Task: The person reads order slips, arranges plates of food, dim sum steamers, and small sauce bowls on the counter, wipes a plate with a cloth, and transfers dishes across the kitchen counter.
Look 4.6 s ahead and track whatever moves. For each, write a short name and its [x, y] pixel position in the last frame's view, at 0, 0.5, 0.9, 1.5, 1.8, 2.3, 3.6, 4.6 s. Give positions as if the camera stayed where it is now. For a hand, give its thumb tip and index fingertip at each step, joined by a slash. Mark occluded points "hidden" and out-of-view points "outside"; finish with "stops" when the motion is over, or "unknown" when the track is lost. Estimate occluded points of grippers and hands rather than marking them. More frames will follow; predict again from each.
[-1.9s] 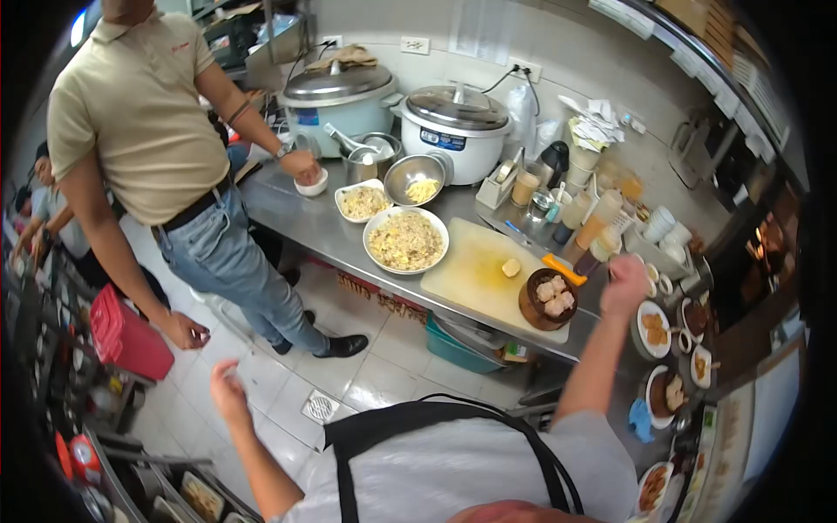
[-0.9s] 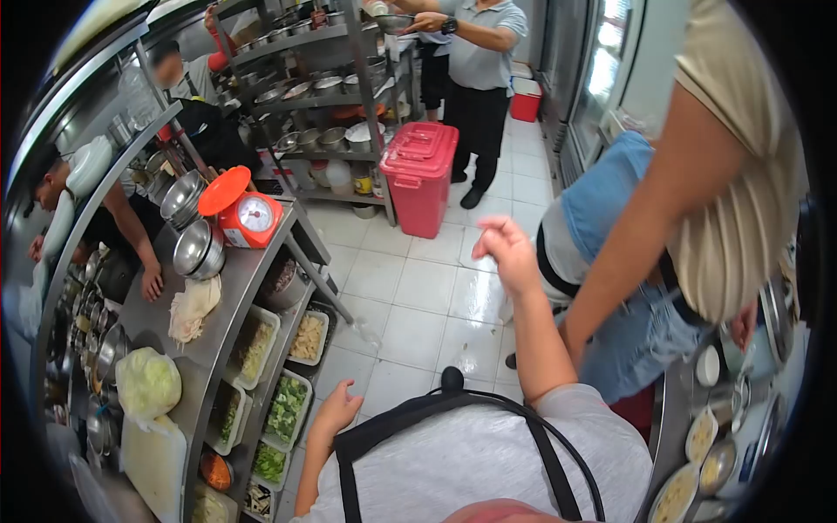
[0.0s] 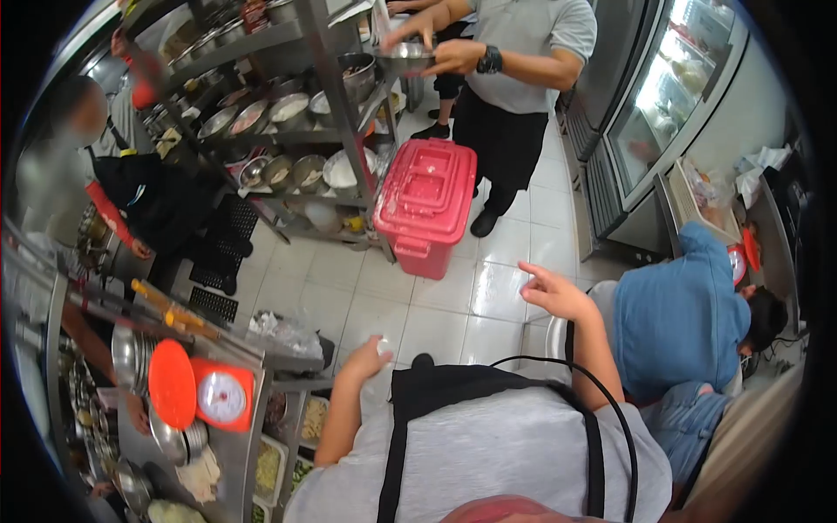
left hand: [391, 356]/[377, 340] [358, 71]/[311, 69] [328, 47]/[299, 55] [334, 45]/[308, 49] [332, 47]/[306, 51] [333, 45]/[308, 50] [579, 28]/[553, 19] [545, 16]/[521, 14]
right hand: [526, 295]/[522, 264] [571, 229]/[569, 216] [576, 122]/[570, 113] [525, 66]/[510, 64] [518, 66]/[503, 67] [513, 78]/[496, 77] [587, 90]/[577, 90] [499, 45]/[493, 51]

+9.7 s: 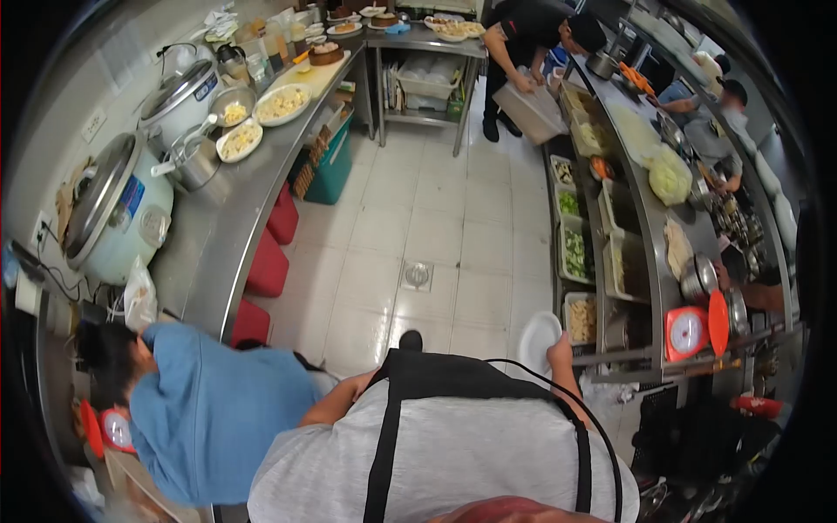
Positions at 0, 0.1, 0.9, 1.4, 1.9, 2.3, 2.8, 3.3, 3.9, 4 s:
bamboo steamer of pink dumplings: [326, 54] [326, 54] [326, 54] [327, 47] [333, 40] [343, 31] [328, 30] stops
round white plate: [539, 343] [531, 324] [483, 141] [389, 37] [360, 31] [347, 40] stops
blue cloth: hidden hidden [397, 30] [397, 30] [397, 30] [397, 30] [397, 30] [399, 30] [377, 30] [367, 28]
left hand: [382, 367]/[382, 381] [375, 329]/[377, 345] [380, 149]/[376, 157] [320, 51]/[308, 57] [321, 45]/[319, 49] [334, 40]/[329, 45] [321, 45]/[315, 51] [303, 54]/[295, 61] [333, 37]/[323, 40] [332, 39]/[322, 42]
right hand: [556, 348]/[561, 338] [549, 333]/[554, 323] [496, 145]/[497, 139] [409, 41]/[407, 38] [371, 29]/[370, 33] [353, 34]/[351, 40] [351, 40]/[350, 44] [380, 24]/[378, 26] [373, 19]/[368, 21] [365, 18]/[360, 20]

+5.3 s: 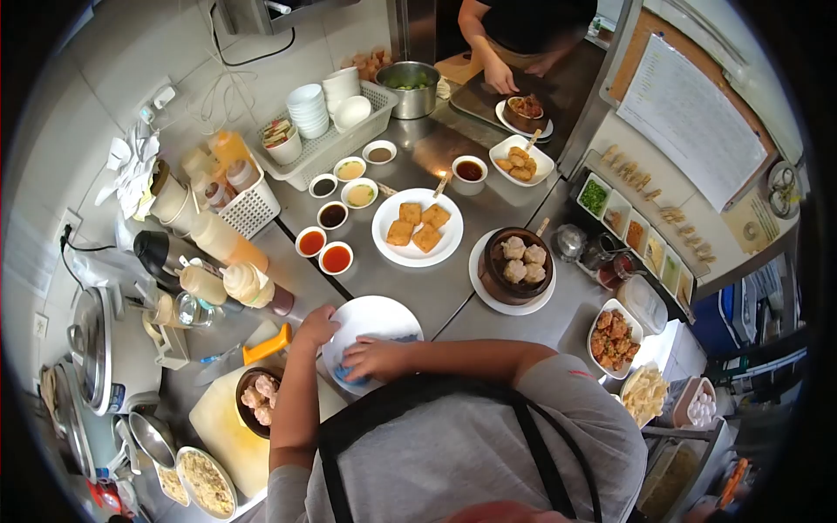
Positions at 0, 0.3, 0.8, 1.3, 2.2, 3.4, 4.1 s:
blue cloth: [358, 371] [371, 351] [392, 315] [413, 322] [395, 311] stops
left hand: [338, 324]/[332, 317] [337, 326]/[334, 316] [338, 326]/[332, 315] [339, 327]/[332, 316] [275, 11]/outside outside outside
right hand: [377, 381]/[351, 381] [412, 372]/[401, 375] [366, 335]/[349, 324] [426, 338]/[415, 328] [406, 333]/[394, 320] [403, 330]/[392, 315] [402, 327]/[392, 314]

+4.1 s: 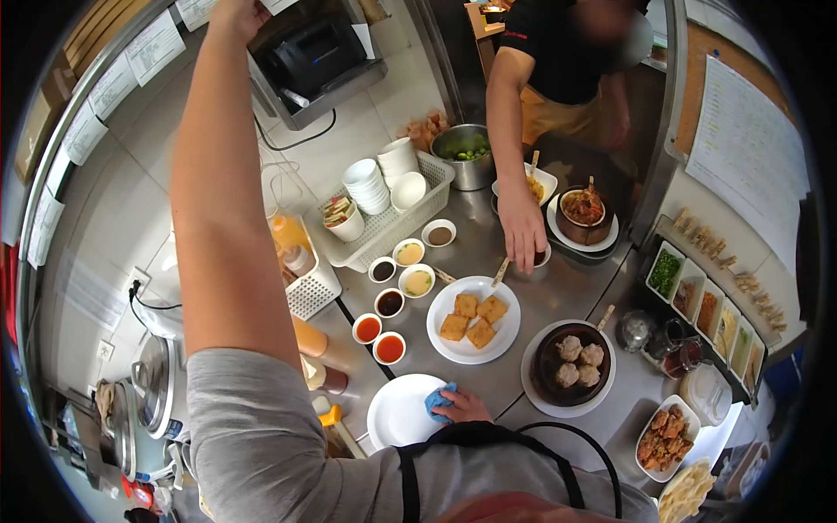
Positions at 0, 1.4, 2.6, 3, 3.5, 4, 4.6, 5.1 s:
blue cloth: [441, 401] [441, 400] [442, 400] [441, 403] [435, 401] [476, 424] [508, 415] [511, 424]
left hand: outside [270, 9]/outside [264, 14]/outside [275, 245]/[272, 221] [375, 422]/[365, 412] [377, 417]/[369, 403] [341, 416]/[333, 403] [288, 422]/[281, 406]
right hand: [444, 423]/[435, 410] [446, 419]/[436, 409] [446, 419]/[437, 411] [447, 423]/[436, 409] [440, 415]/[426, 406] [456, 435]/[453, 430] [490, 423]/[486, 409] [632, 495]/[625, 489]

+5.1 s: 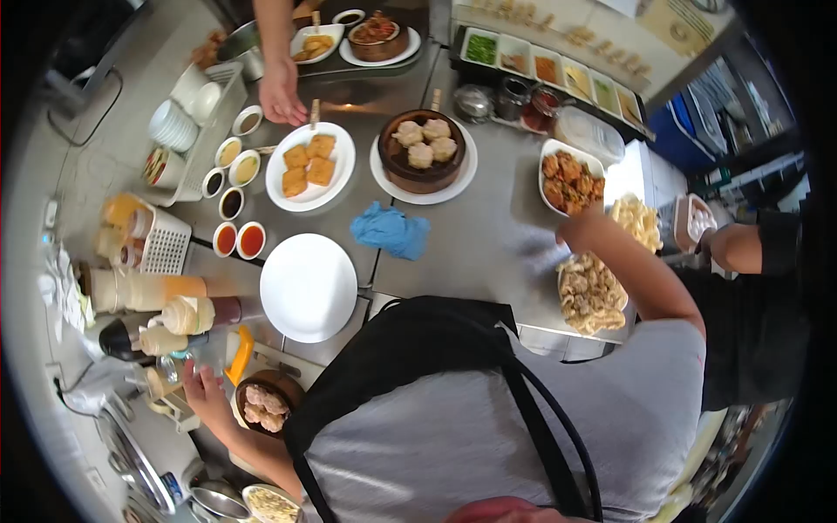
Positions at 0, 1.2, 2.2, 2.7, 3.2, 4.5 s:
white bowl of pale battered fried strips: [591, 292] [350, 199] [315, 202] [318, 166] [331, 166] [326, 155]
left hand: [203, 368]/[191, 360] [290, 257]/[301, 241] [284, 256]/[285, 238] [295, 214]/[299, 204] [317, 201]/[317, 198] [301, 188]/[312, 188]
right hand: [576, 244]/[564, 243] [382, 180]/[374, 177] [406, 89]/[410, 55] [438, 64]/[428, 53] [550, 23]/[551, 26] [528, 2]/[532, 2]

